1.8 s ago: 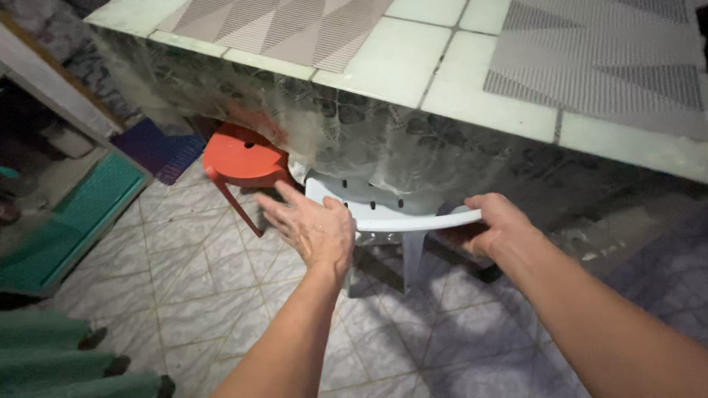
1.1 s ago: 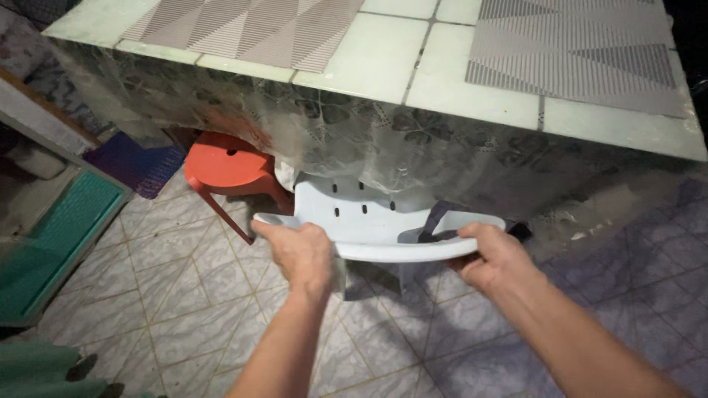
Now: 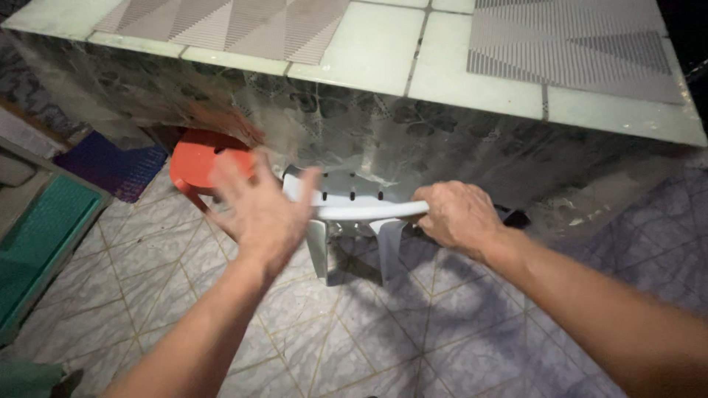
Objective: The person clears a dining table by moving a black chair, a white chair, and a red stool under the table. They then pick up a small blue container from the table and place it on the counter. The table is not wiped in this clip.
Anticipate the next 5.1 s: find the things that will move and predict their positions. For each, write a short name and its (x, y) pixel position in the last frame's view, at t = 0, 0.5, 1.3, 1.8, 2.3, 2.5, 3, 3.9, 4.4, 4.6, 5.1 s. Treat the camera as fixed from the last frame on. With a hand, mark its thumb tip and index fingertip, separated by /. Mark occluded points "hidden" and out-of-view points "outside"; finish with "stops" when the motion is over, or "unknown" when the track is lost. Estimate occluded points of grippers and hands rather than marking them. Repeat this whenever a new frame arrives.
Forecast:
white plastic chair: (352, 208) (351, 205) (348, 203) (347, 204) (345, 210) (348, 208) (322, 221) (317, 232) (316, 254) (324, 249) (322, 245)
left hand: (319, 181)/(258, 153) (349, 222)/(356, 218) (329, 220)/(330, 211) (339, 231)/(332, 218) (322, 227)/(335, 221) (321, 225)/(337, 220) (304, 243)/(319, 243) (236, 214)/(194, 192) (189, 247)/(177, 234) (209, 240)/(208, 226) (210, 233)/(208, 220)
right hand: (422, 223)/(415, 211) (422, 226)/(404, 216) (391, 217)/(381, 209) (398, 220)/(381, 209) (382, 223)/(376, 216) (381, 226)/(378, 221) (383, 252)/(359, 242) (389, 243)/(383, 241) (391, 295)/(389, 292) (413, 288)/(411, 282) (413, 284)/(409, 283)

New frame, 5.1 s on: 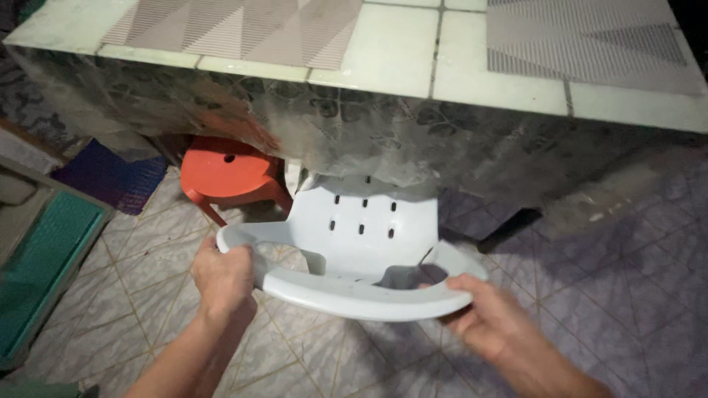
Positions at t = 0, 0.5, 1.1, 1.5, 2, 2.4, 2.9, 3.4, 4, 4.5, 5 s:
white plastic chair: (356, 252) (333, 239) (332, 234) (346, 228) (351, 223) (347, 218) (341, 223) (347, 228) (347, 242) (380, 240) (423, 227)
left hand: (244, 249)/(239, 235) (216, 221)/(216, 206) (221, 215)/(224, 207) (254, 221)/(263, 204) (254, 204)/(253, 193) (244, 200)/(247, 194) (238, 198)/(250, 199) (249, 218)/(249, 216) (243, 241)/(245, 232) (286, 225)/(285, 220) (355, 208)/(342, 196)
right hand: (451, 285)/(443, 284) (417, 264)/(408, 258) (419, 244)/(407, 243) (429, 233)/(418, 234) (427, 219)/(416, 222) (416, 212)/(405, 215) (418, 209)/(400, 225) (420, 235)/(408, 236) (422, 266)/(411, 268) (475, 257)/(465, 261) (530, 239)/(517, 242)

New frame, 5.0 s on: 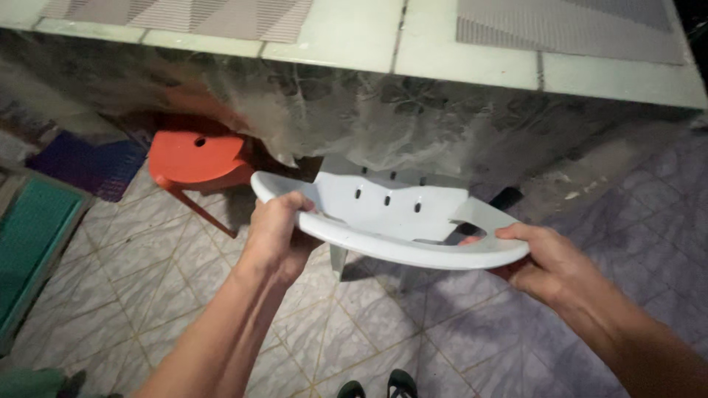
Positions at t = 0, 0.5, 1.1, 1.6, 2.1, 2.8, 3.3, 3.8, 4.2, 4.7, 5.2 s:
white plastic chair: (387, 224) (389, 229) (390, 235) (381, 235) (370, 235) (407, 204) stops
left hand: (308, 206)/(299, 191) (295, 192)/(309, 208) (374, 301)/(345, 234) (324, 261)/(333, 246) (324, 258)/(326, 250) (250, 253)/(260, 219) (145, 254)/(147, 206) (78, 235)/(77, 187) (60, 232)/(56, 184) (83, 225)/(75, 179) (106, 219)/(107, 178)
right hand: (501, 237)/(491, 239) (493, 240)/(485, 247) (446, 285)/(421, 259) (451, 273)/(412, 255) (443, 285)/(420, 262) (291, 275)/(311, 246) (187, 246)/(201, 209) (120, 225)/(132, 193) (100, 222)/(127, 198) (119, 210)/(137, 180) (138, 210)/(152, 179)

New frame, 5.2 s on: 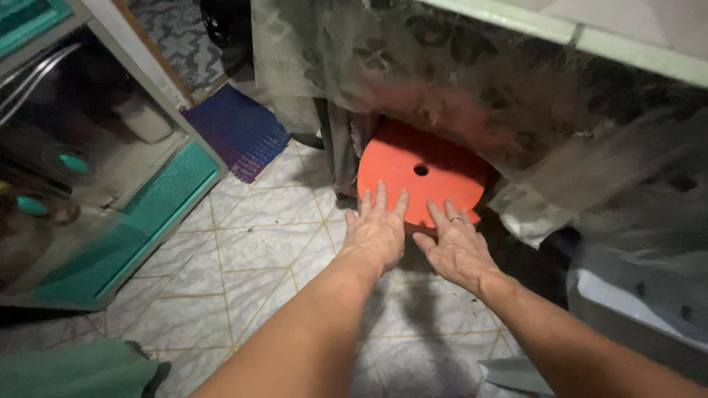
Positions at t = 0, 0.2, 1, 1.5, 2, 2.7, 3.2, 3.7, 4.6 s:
red plastic stool: (420, 179) (420, 179) (420, 179) (420, 179) (407, 174) (411, 180) (420, 191) (415, 200) (409, 197)
left hand: (390, 243)/(403, 189) (396, 237)/(405, 190) (402, 238)/(399, 198) (396, 227)/(397, 183) (378, 226)/(389, 200) (396, 233)/(389, 208) (382, 227)/(361, 207) (376, 225)/(375, 227) (373, 228)/(368, 229)
right hand: (416, 240)/(433, 203) (414, 240)/(429, 205) (403, 241)/(417, 202) (396, 231)/(409, 187) (405, 235)/(404, 203) (457, 207)/(461, 224) (459, 223)/(451, 233) (453, 235)/(450, 241) (453, 228)/(448, 233)

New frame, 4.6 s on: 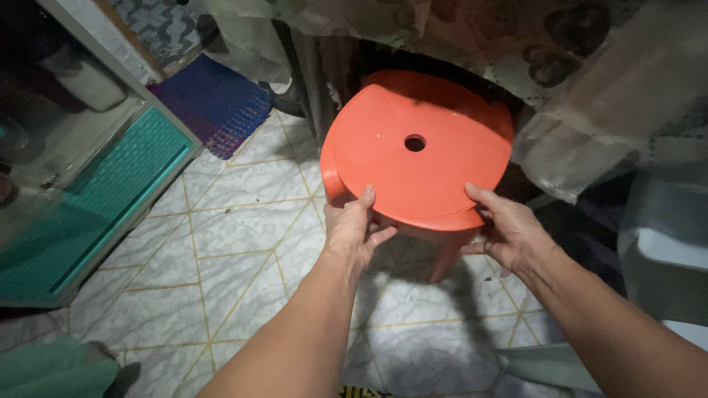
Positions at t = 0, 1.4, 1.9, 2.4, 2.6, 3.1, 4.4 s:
red plastic stool: (415, 155) (403, 144) (391, 148) stops
left hand: (368, 191)/(364, 195) (360, 177)/(326, 172) (375, 116)/(325, 89) outside outside unknown
right hand: (472, 187)/(464, 196) (416, 219)/(445, 167) (459, 198)/(504, 132) outside outside unknown

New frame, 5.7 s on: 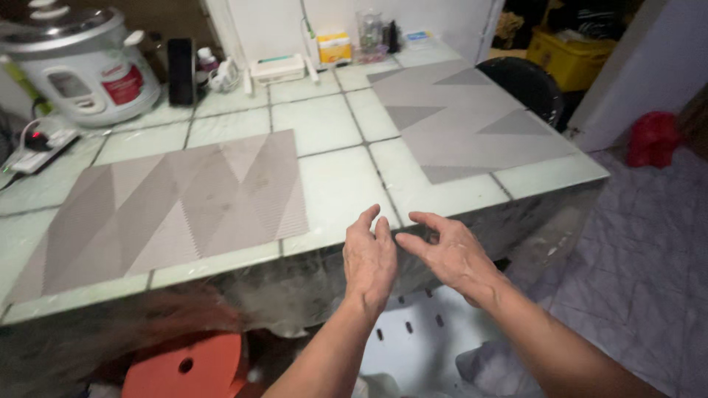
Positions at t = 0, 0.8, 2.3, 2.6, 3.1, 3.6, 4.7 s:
left hand: (382, 219)/(373, 208) (530, 164)/(513, 157) (525, 142)/(508, 136) (523, 133)/(505, 130) (501, 110)/(485, 110) (482, 100)/(468, 102) (467, 92)/(456, 93)
right hand: (400, 240)/(414, 217) (565, 175)/(556, 162) (542, 139)/(527, 139) (545, 127)/(529, 124) (517, 99)/(507, 105) (490, 88)/(482, 94) (466, 81)/(457, 85)

